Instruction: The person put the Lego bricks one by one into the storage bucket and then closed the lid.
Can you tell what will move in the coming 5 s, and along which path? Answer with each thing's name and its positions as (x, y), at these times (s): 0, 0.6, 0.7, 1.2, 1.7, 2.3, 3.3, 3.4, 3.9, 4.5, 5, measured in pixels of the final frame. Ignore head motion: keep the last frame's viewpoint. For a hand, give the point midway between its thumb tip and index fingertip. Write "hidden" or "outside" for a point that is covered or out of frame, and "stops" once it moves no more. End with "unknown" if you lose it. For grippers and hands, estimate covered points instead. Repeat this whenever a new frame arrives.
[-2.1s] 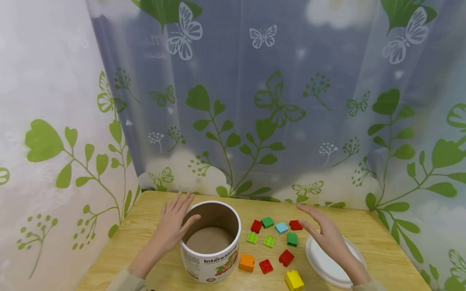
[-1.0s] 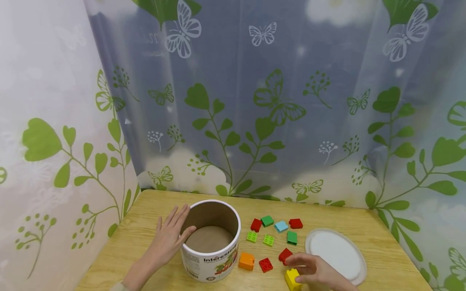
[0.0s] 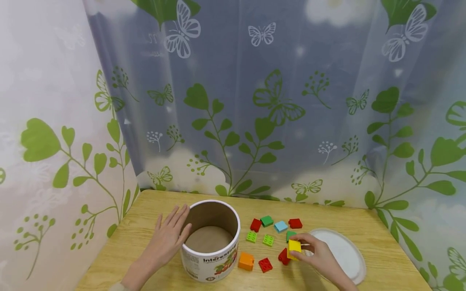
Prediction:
yellow Lego brick: (294, 249) (289, 233) (287, 231) (275, 222) (251, 209) (217, 212) (210, 214) (211, 214) (197, 247) stops
right hand: (286, 239) (280, 225) (279, 223) (268, 216) (246, 205) (213, 206) (207, 209) (207, 209) (210, 204) (234, 196) (254, 205)

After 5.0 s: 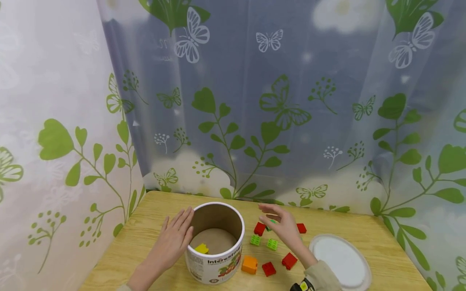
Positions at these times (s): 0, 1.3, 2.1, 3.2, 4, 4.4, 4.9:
red Lego brick: (289, 260) (289, 261) (290, 245) (279, 222) (251, 208) (230, 209) (218, 214)
right hand: (258, 208) (283, 255) (283, 240) (272, 218) (246, 206) (227, 205) (216, 211)

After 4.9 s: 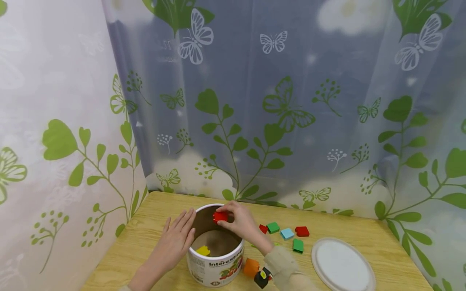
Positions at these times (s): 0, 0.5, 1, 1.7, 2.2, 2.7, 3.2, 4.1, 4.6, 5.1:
red Lego brick: (221, 217) (211, 235) stops
red Lego brick: (270, 272) (270, 272) (270, 272) (270, 272) (270, 272) (270, 272) (271, 272) (277, 248) (282, 237) (277, 224)
right hand: (218, 213) (219, 212) (231, 207) (254, 215) (262, 237) (266, 259) (266, 267) (271, 243) (274, 232) (271, 221)

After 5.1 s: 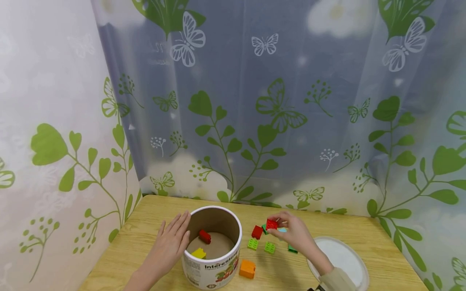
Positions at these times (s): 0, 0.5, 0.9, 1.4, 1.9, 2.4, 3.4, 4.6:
red Lego brick: (272, 224) (257, 216) (239, 214) (223, 221) (219, 224) (212, 236) stops
right hand: (266, 221) (251, 213) (235, 212) (220, 218) (218, 221) (226, 214) (249, 225) (245, 259)

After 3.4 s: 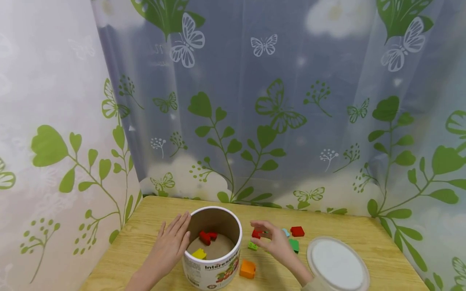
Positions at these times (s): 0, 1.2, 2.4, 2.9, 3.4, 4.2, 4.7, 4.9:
orange Lego brick: (248, 269) (248, 267) (264, 234) (257, 220) (235, 212) (217, 223) (219, 253) (219, 253)
right hand: (249, 225) (246, 259) (260, 226) (254, 214) (233, 206) (217, 218) (218, 216) (221, 213)

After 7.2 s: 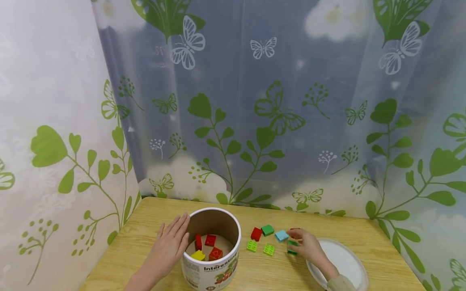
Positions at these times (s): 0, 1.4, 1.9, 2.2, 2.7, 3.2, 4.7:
green Lego brick: (292, 247) (286, 234) (278, 228) (270, 223) (248, 215) (225, 221) (220, 247)
right hand: (284, 235) (278, 228) (270, 222) (263, 218) (241, 211) (220, 217) (234, 209)

